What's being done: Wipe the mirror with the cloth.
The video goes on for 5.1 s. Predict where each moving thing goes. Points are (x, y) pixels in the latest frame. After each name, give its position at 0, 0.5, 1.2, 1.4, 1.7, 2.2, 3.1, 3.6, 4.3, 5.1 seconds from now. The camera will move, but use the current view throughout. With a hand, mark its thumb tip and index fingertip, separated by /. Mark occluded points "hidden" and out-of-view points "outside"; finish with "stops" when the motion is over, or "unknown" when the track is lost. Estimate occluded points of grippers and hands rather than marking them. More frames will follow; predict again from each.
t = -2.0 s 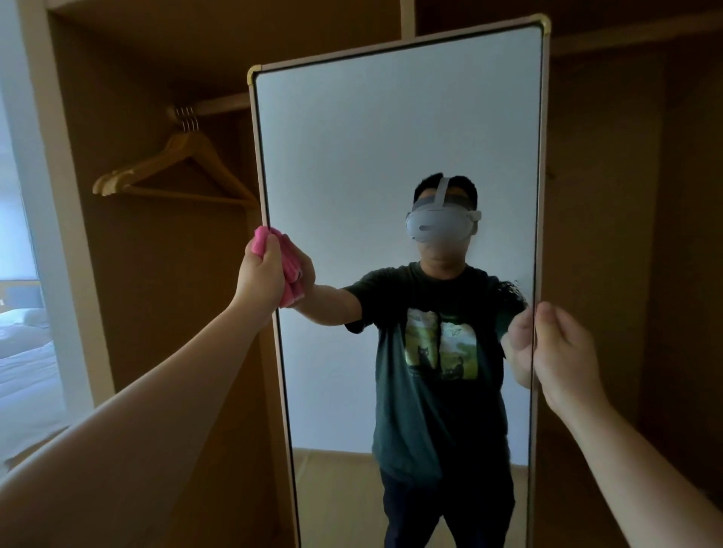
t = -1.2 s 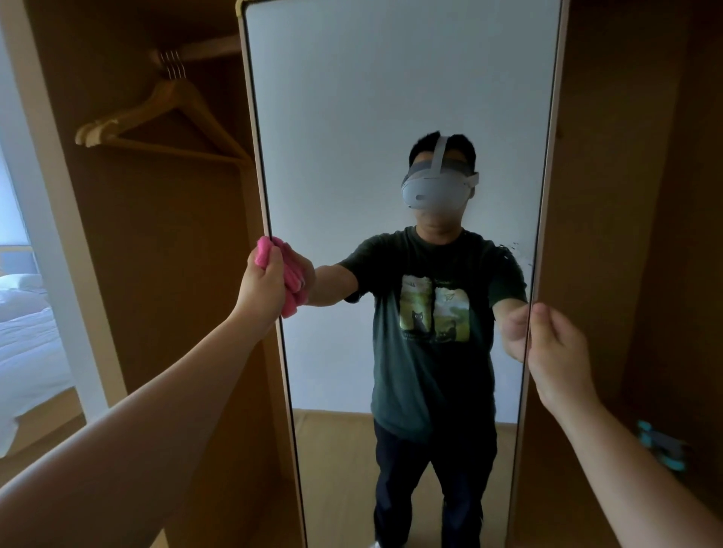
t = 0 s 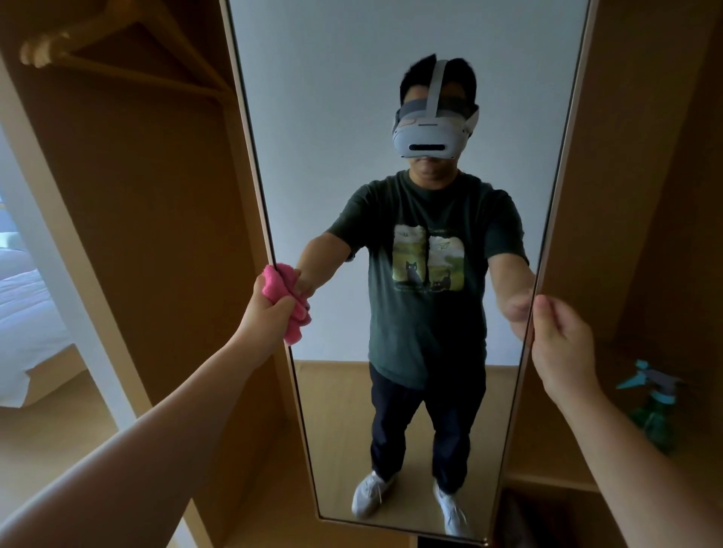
pink cloth: (282, 301) (285, 319) (290, 350) (292, 359) (294, 372) (296, 398) (299, 440) (306, 459) (313, 491) (312, 528)
full-length framed mirror: (407, 249) (407, 256) (410, 269) (410, 275) (409, 284) (411, 295) (407, 326) (405, 345) (403, 373) (399, 387)
left hand: (286, 310)/(297, 281) (289, 329)/(302, 300) (292, 355)/(305, 331) (301, 354)/(307, 335) (303, 367)/(302, 347) (294, 411)/(308, 379) (305, 447)/(310, 415) (309, 451)/(315, 435) (314, 491)/(322, 466) (316, 539)/(320, 506)
right hand: (540, 299)/(517, 306) (534, 317)/(514, 318) (534, 347)/(511, 345) (529, 366)/(510, 363) (525, 389)/(508, 386) (519, 405)/(503, 417) (510, 483)/(505, 467) (509, 507)/(498, 492) (505, 538)/(495, 522) outside

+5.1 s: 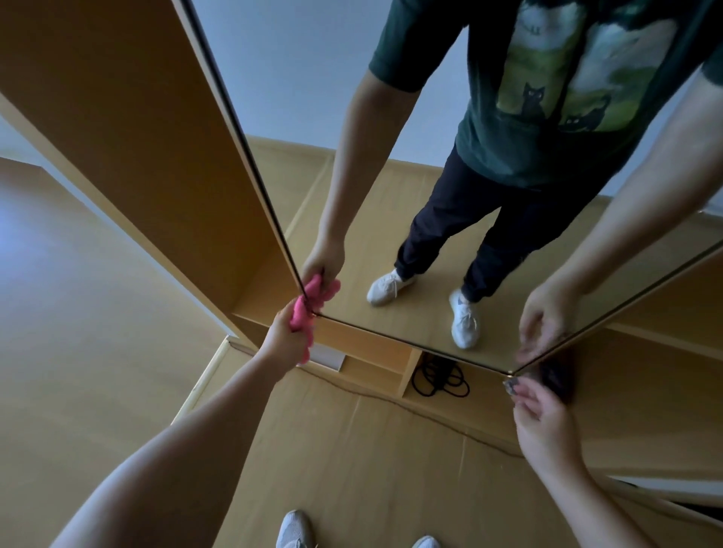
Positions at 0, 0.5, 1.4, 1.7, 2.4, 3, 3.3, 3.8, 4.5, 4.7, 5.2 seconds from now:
pink cloth: (302, 322) (330, 383) (314, 341) (313, 334) (370, 351) (420, 368) (448, 375) (480, 386) (441, 380) (441, 319) hidden
full-length framed mirror: (446, 164) (446, 164) (430, 187) (425, 189) (435, 187) (436, 177) (438, 178) (442, 172) hidden hidden hidden
left hand: (305, 333)/(313, 302) (318, 389)/(339, 377) (289, 282)/(300, 274) (293, 278)/(300, 280) (293, 280)/(295, 268) (292, 286)/(293, 270) (290, 290)/(298, 274) (290, 290)/(303, 269) (344, 329)/(359, 320) (386, 278)/(418, 256) unknown
right hand: (518, 407)/(513, 384) (320, 398)/(346, 350) (308, 335)/(314, 326) (316, 321)/(320, 311) (375, 349)/(375, 332) (424, 365)/(428, 345) (454, 373)/(457, 356) (485, 386)/(496, 370) (444, 393)/(442, 365) (448, 326)/(440, 288) unknown

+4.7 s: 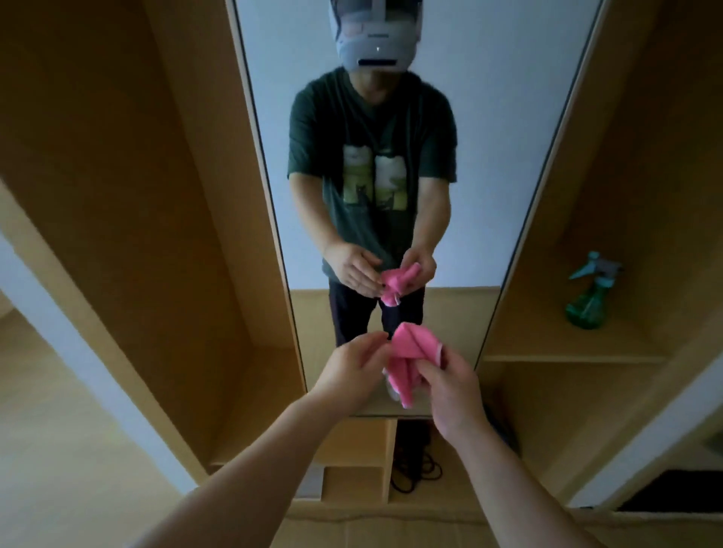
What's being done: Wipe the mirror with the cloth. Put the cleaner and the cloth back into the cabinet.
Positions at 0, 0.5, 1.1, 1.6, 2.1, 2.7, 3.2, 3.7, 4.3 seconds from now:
pink cloth: (411, 356) (366, 244) (196, 110) (213, 86) (225, 84) (200, 89) (189, 102) (220, 108) (233, 120)
full-length framed mirror: (404, 192) (404, 192) (404, 192) (413, 125) (428, 119) (404, 103) (391, 92) (392, 102) (392, 96)
left hand: (387, 344)/(394, 334) (401, 242)/(384, 221) (211, 79)/(217, 65) (230, 60)/(232, 41) (237, 58)/(246, 43) (211, 54)/(223, 57) (198, 71)/(211, 78) (227, 82)/(236, 83) (237, 98)/(242, 90)
right hand: (414, 359)/(407, 343) (381, 297)/(363, 253) (499, 82)/(496, 52) (549, 57)/(587, 47) (593, 78)/(621, 38) (460, 71)/outside (353, 85)/outside (361, 90)/(412, 16) (363, 92)/(408, 25)

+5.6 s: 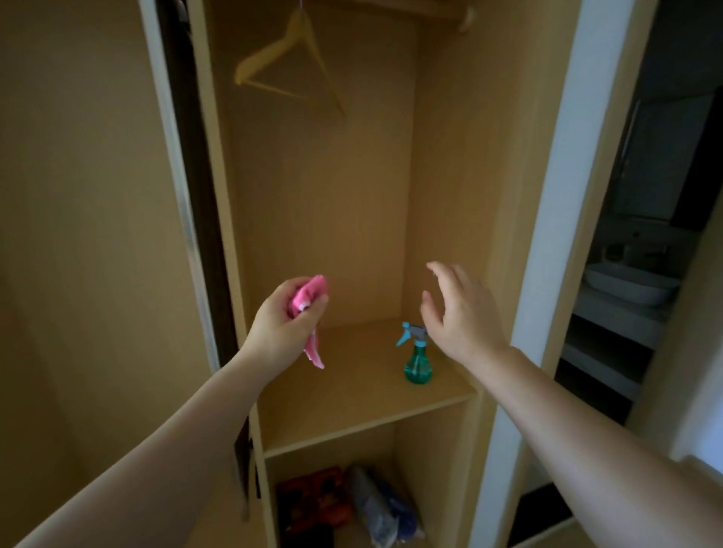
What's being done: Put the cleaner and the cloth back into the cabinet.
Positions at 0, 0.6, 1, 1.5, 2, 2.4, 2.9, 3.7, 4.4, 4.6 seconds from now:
pink cloth: (308, 310) (366, 322) (374, 323) (372, 324) (362, 317) (284, 363) (57, 544) outside outside outside
green spray bottle: (417, 356) (417, 356) (419, 350) (420, 353) (395, 339) (330, 394) outside outside outside outside
left hand: (326, 295)/(323, 279) (377, 313)/(369, 304) (383, 314)/(373, 306) (381, 328)/(370, 306) (380, 316)/(362, 297) (304, 362)/(289, 338) (99, 534)/(76, 497) outside outside outside
right hand: (424, 292)/(428, 267) (432, 330)/(434, 302) (426, 342)/(423, 321) (419, 337)/(420, 338) (389, 316)/(388, 315) (318, 364)/(313, 367) (146, 522)/(133, 525) outside outside outside

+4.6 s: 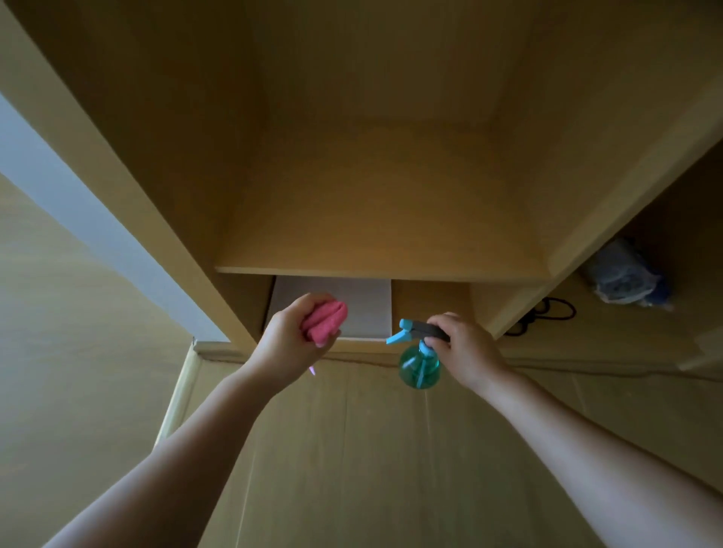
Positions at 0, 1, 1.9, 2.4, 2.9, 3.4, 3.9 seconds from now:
pink cloth: (323, 324) (365, 329) (354, 333) (334, 332) (332, 325) (340, 315) (335, 314)
green spray bottle: (418, 356) (428, 317) (428, 301) stops
left hand: (336, 334)/(335, 302) (371, 337)/(374, 315) (359, 347)/(351, 316) (340, 326)/(328, 304) (312, 311)/(318, 311) (311, 309)/(315, 288) (315, 321)/(310, 303)
right hand: (428, 334)/(427, 336) (439, 327)/(437, 310) (357, 334)/(356, 333) (332, 356)/(335, 323) (357, 307)/(350, 315) (366, 300)/(364, 285) (362, 325)/(354, 302)

